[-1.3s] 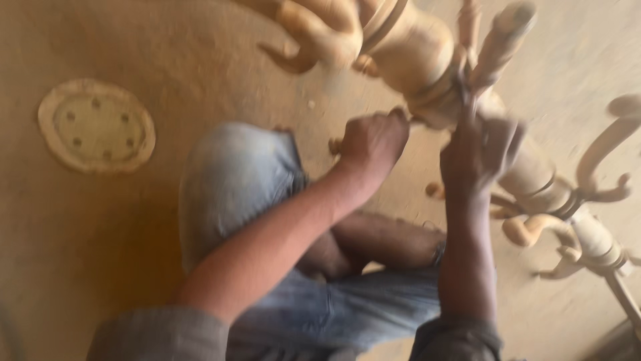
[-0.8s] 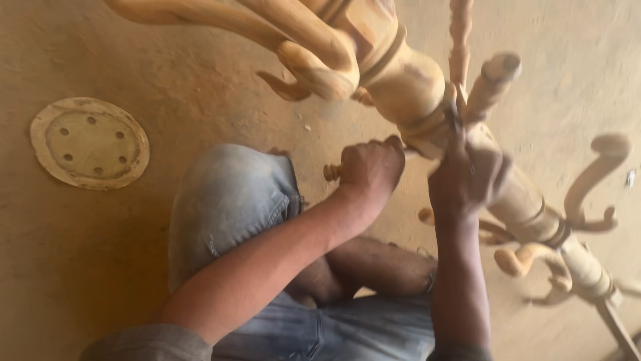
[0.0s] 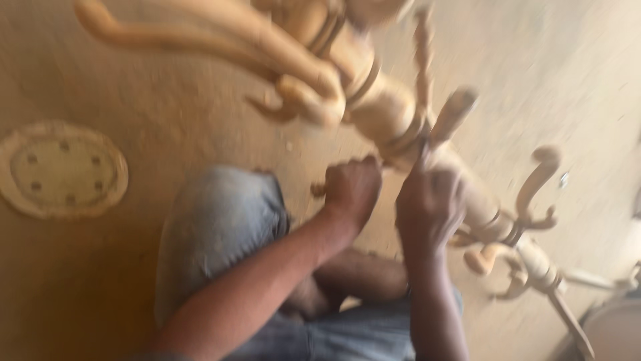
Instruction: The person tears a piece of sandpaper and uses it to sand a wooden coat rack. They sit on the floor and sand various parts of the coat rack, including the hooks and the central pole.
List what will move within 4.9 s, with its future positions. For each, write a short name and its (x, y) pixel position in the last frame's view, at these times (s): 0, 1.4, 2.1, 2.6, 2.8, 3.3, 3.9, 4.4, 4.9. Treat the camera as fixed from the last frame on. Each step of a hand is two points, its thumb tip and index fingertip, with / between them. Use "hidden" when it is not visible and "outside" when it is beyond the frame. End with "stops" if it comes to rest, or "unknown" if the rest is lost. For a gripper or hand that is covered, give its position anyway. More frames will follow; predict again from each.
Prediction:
folded piece of sandpaper: (424, 146) (406, 162) (420, 162) (395, 129) (415, 155) (388, 131) (431, 147) (438, 148) (443, 155)
left hand: (367, 168)/(367, 168) (373, 185)/(352, 173) (367, 172)/(356, 171) (364, 174)/(351, 168) (356, 170)/(347, 172) (359, 169)/(348, 166) (376, 177)/(352, 176) (374, 178)/(356, 171) (367, 167)/(365, 165)
right hand: (425, 162)/(422, 141) (408, 170)/(417, 170) (429, 167)/(426, 168) (404, 145)/(402, 149) (419, 162)/(411, 162) (401, 142)/(397, 146) (431, 149)/(453, 134) (444, 141)/(451, 132) (449, 132)/(428, 146)

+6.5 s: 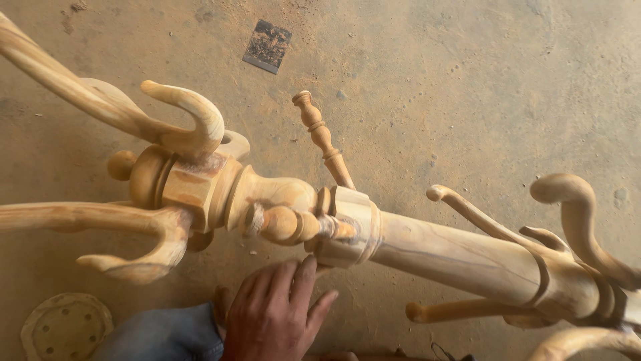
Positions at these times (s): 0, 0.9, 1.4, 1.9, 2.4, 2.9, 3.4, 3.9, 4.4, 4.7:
folded piece of sandpaper: hidden (315, 349) (403, 313) (352, 200) (356, 223) (351, 218) (349, 206) (363, 239) (356, 207) (409, 251)
left hand: (330, 302)/(309, 254) (357, 269)/(349, 231) (359, 259)/(341, 211) (339, 261)/(318, 203) (330, 266)/(309, 222) (328, 267)/(312, 226) (336, 262)/(314, 220) (323, 258)/(322, 217) (303, 255)/(326, 216) (311, 255)/(322, 213)
right hand: outside/(309, 340) (316, 360)/(315, 339) (411, 317)/(398, 279) (359, 206)/(357, 193) (364, 227)/(361, 214) (368, 231)/(366, 220) (370, 218)/(364, 203) (364, 222)/(360, 205) (372, 227)/(369, 213) (409, 268)/(409, 236)

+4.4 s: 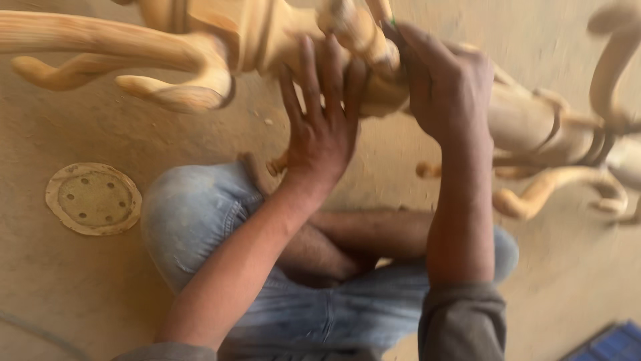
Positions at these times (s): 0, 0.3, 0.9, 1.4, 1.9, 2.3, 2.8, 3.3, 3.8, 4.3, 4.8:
folded piece of sandpaper: (395, 38) (445, 82) (381, 43) (398, 58) (377, 36) (373, 36) (399, 60) (460, 98) (451, 128) (425, 169) (421, 128)
left hand: (328, 104)/(359, 53) (338, 102)/(359, 45) (349, 102)/(354, 51) (354, 105)/(348, 61) (356, 117)/(355, 55) (350, 131)/(344, 69) (356, 116)/(353, 46) (352, 107)/(356, 50) (354, 137)/(346, 73) (354, 167)/(341, 103) (364, 154)/(347, 99)
right hand: (409, 61)/(408, 46) (442, 101)/(448, 66) (401, 65)/(398, 52) (410, 63)/(410, 51) (405, 62)/(404, 59) (396, 54)/(390, 47) (400, 60)/(405, 59) (451, 118)/(447, 102) (458, 144)/(451, 117) (403, 173)/(420, 150) (420, 138)/(432, 110)

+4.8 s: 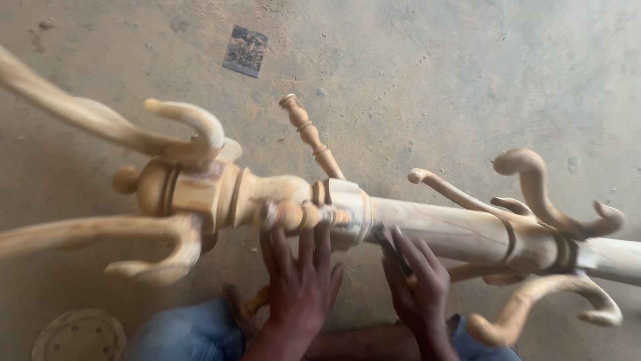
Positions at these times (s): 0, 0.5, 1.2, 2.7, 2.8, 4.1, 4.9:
folded piece of sandpaper: (391, 248) (365, 188) (344, 174) (349, 188) (357, 185) (412, 216) (366, 214)
left hand: (345, 271)/(320, 223) (349, 246)/(333, 199) (348, 247)/(333, 202) (339, 247)/(324, 203) (340, 244)/(328, 200) (343, 234)/(339, 183) (344, 239)/(338, 182)
right hand: (392, 257)/(397, 231) (376, 201)/(376, 182) (361, 189)/(361, 177) (348, 190)/(359, 194) (351, 184)/(364, 189) (410, 216)/(413, 217) (372, 184)/(378, 213)

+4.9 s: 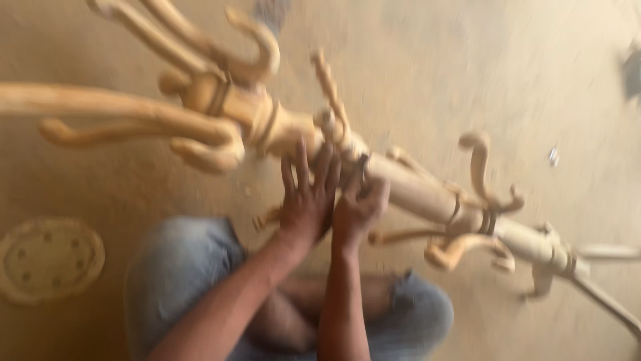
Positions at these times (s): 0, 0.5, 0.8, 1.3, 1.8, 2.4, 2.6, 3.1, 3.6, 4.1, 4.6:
folded piece of sandpaper: (358, 170) (388, 144) (366, 199) (347, 168) (347, 176) (344, 170) (345, 168) (346, 171) (350, 160) (367, 196) (354, 181)
left hand: (335, 189)/(343, 140) (325, 185)/(346, 138) (330, 197)/(343, 145) (335, 176)/(337, 155) (343, 167)/(349, 154) (323, 152)/(322, 143) (310, 144)/(305, 131) (314, 154)/(305, 135) (325, 154)/(319, 127) (321, 166)/(327, 127) (329, 168)/(333, 136)
right hand: (367, 147)/(366, 172) (385, 139)/(390, 151) (368, 206)/(377, 192) (356, 173)/(358, 170) (348, 171)/(355, 166) (361, 169)/(360, 167) (358, 167)/(362, 169) (348, 165)/(362, 176) (352, 160)/(373, 182) (375, 187)/(380, 200) (362, 182)/(366, 186)

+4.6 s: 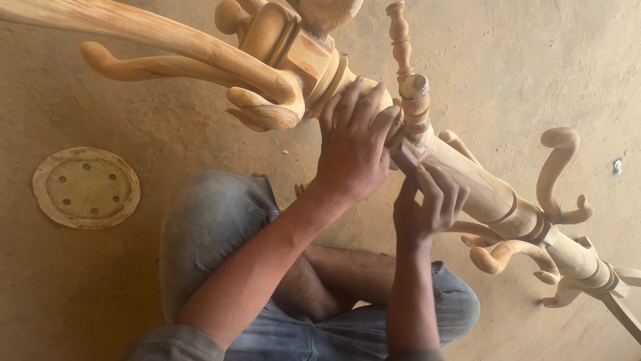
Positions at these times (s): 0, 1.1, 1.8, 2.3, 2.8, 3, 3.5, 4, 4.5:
folded piece of sandpaper: (406, 159) (403, 150) (399, 137) (400, 143) (404, 136) (435, 185) (411, 171) (408, 148) (407, 146)
left hand: (380, 140)/(394, 104) (384, 147)/(395, 100) (387, 141)/(396, 72) (385, 139)/(392, 73) (377, 136)/(390, 78) (378, 132)/(394, 80) (380, 131)/(396, 78) stops
right hand: (414, 163)/(419, 168) (408, 156)/(412, 165) (400, 146)/(405, 160) (400, 132)/(406, 152) (404, 150)/(409, 176) (432, 198)/(439, 196) (418, 173)/(424, 164) (414, 155)/(419, 161) (421, 158)/(423, 157)

